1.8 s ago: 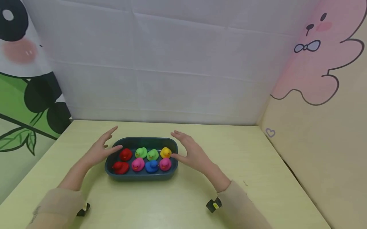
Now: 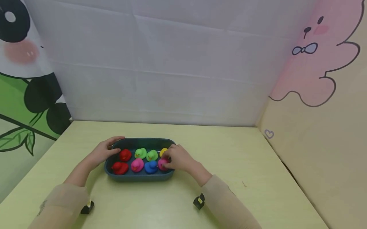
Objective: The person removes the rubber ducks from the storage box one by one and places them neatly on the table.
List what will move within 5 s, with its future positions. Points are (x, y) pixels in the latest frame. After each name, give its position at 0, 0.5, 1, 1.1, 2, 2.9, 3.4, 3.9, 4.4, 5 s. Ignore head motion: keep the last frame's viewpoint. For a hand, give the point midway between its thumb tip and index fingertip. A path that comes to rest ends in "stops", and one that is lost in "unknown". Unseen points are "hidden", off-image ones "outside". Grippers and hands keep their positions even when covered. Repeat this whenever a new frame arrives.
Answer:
pink rubber duck: (163, 165) (164, 160) (170, 153) (172, 152) (192, 134) (196, 132) (195, 135) stops
right hand: (158, 162) (159, 159) (165, 153) (167, 151) (187, 133) (192, 130) (191, 133) (191, 134) (192, 133) (194, 130)

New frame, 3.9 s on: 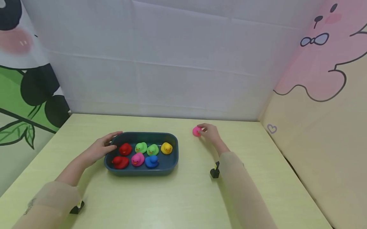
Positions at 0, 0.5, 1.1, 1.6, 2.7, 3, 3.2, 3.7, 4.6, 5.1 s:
right hand: (193, 129) (193, 128) (195, 125) (186, 126) (165, 139) (159, 145) (156, 149) (151, 156) (149, 159) (148, 159)

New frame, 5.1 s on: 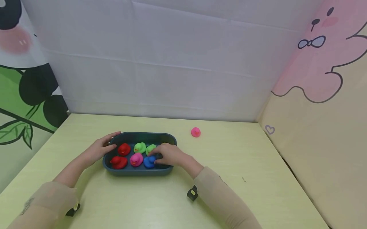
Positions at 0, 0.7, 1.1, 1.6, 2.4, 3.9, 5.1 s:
blue rubber duck: (150, 162) (152, 160) (155, 156) (160, 146) (175, 132) (205, 122) (211, 129)
right hand: (146, 159) (148, 158) (152, 153) (156, 145) (169, 133) (200, 121) (206, 128)

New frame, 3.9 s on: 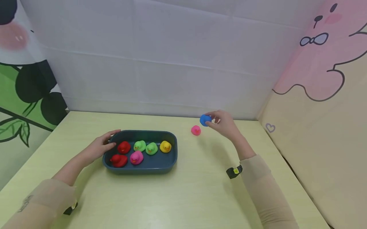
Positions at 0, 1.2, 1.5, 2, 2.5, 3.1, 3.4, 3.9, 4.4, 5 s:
blue rubber duck: (205, 120) (212, 127) (210, 129) stops
right hand: (201, 119) (206, 126) (205, 128) (203, 129) (203, 128) (206, 123) (206, 122) (200, 120) (191, 122) (177, 126)

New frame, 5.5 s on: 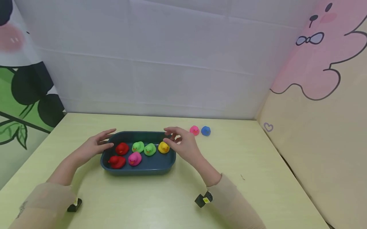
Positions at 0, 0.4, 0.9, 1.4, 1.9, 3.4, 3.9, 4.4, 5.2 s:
pink rubber duck: (135, 159) (135, 159) (135, 159) (135, 159) (135, 159) (134, 160) (138, 158) (141, 155) (153, 148)
right hand: (160, 135) (148, 141) (140, 144) (133, 148) (131, 151) (128, 158) (130, 156) (133, 153) (147, 148)

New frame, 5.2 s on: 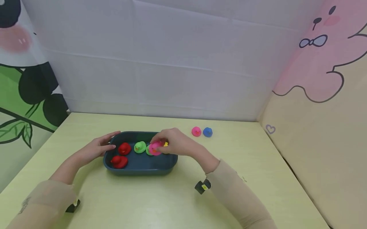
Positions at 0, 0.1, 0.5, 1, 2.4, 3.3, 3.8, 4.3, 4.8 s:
pink rubber duck: (155, 148) (158, 147) (169, 139) (185, 131) (218, 120) (219, 127) (218, 131) stops
right hand: (149, 148) (151, 147) (163, 139) (180, 132) (214, 119) (215, 127) (214, 131) stops

